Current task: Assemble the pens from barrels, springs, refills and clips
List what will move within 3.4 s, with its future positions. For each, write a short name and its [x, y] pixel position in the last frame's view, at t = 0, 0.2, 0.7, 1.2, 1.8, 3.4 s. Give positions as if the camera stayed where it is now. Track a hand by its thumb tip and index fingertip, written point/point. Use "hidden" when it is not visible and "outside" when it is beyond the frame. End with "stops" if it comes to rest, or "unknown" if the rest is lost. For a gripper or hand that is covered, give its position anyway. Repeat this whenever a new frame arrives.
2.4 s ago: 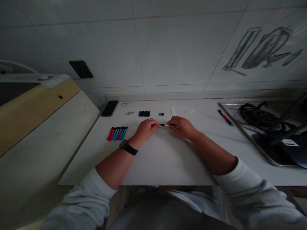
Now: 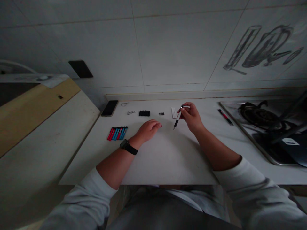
white pen with black grip: [178, 118] [179, 116] [179, 118] [179, 116] [180, 116] [223, 113]
right hand: [181, 108]/[184, 106] [181, 108]/[184, 105] [181, 109]/[184, 106] [181, 108]/[185, 104] [182, 108]/[186, 105] [221, 108]/[221, 106]

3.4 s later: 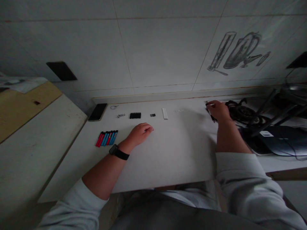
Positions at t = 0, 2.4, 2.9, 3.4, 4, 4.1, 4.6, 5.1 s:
left hand: [152, 129]/[153, 132] [153, 129]/[153, 132] [153, 129]/[154, 132] [153, 129]/[154, 132] [153, 130]/[154, 132] [153, 131]/[154, 132] [130, 117]/[130, 117] [116, 134]/[111, 135]

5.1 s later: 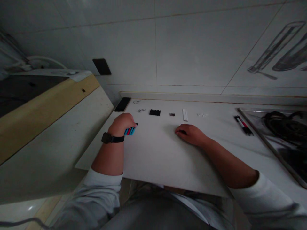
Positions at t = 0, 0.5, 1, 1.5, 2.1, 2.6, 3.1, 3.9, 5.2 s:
blue pen barrel: [133, 129] [140, 130] [151, 127] [161, 122] [171, 128] [172, 125] [170, 122] [169, 122] [172, 126]
left hand: [135, 126]/[132, 127] [142, 129]/[139, 130] [149, 130]/[147, 131] [159, 125]/[158, 125] [171, 130]/[172, 128] [173, 127]/[173, 125] [172, 123]/[171, 122] [170, 122]/[170, 121] [171, 128]/[173, 127]
right hand: [178, 133]/[176, 134] [178, 133]/[176, 134] [178, 133]/[175, 134] [177, 133]/[175, 132] [176, 132]/[173, 131] [175, 132]/[173, 132] [175, 129]/[175, 132] [210, 116]/[210, 113] [177, 125]/[176, 125]

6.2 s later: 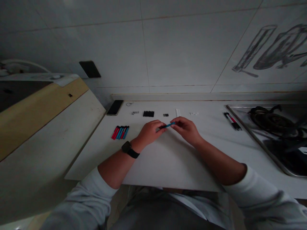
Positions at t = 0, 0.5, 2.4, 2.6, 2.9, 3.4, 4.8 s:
blue pen barrel: [168, 125] [173, 123] [176, 119] [176, 119] [176, 120] [181, 135] [182, 134]
silver pen tip: hidden hidden hidden [131, 112] [131, 113] [148, 111] [143, 112]
right hand: [170, 126]/[170, 124] [172, 125]/[170, 123] [176, 121]/[173, 120] [175, 121]/[173, 120] [175, 122]/[172, 122] [185, 134]/[182, 135] [159, 116]/[156, 115]

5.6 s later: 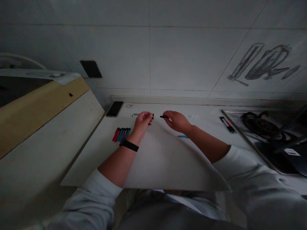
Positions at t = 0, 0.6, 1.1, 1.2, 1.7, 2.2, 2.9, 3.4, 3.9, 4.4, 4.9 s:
black pen grip section: [164, 117] [170, 124] [170, 126] [170, 126] [170, 126] [169, 125] [169, 126] [167, 129] [165, 125] stops
silver pen tip: [153, 116] [163, 124] [164, 125] [164, 125] [165, 126] [164, 126] [164, 126] [163, 130] hidden hidden hidden
left hand: [153, 115]/[151, 115] [164, 126]/[163, 124] [164, 125]/[164, 125] [164, 125]/[164, 126] [164, 125]/[163, 131] [164, 126]/[163, 127] [164, 127]/[163, 128] [166, 132]/[167, 128] [162, 127]/[162, 127] stops
right hand: [165, 118]/[163, 117] [174, 126]/[170, 123] [173, 127]/[169, 125] [173, 127]/[170, 125] [173, 127]/[170, 126] [172, 128]/[171, 126] [172, 128]/[170, 127] [171, 130]/[170, 130] [174, 118]/[172, 115] [173, 120]/[170, 118] [175, 120]/[173, 120]

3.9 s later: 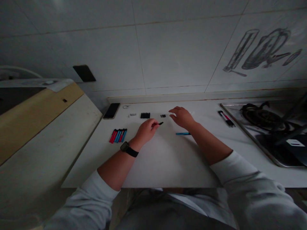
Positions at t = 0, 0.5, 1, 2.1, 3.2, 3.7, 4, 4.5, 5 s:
white pen refill: hidden [173, 116] hidden hidden [177, 115] [177, 116] [177, 116] [178, 117] [176, 123]
right hand: [170, 116]/[168, 113] [170, 118]/[167, 116] [172, 117]/[170, 118] [168, 124]/[166, 124] [182, 118]/[178, 116] [182, 121]/[178, 120] [182, 121]/[178, 121] [181, 122]/[178, 123] [177, 128]/[176, 129]

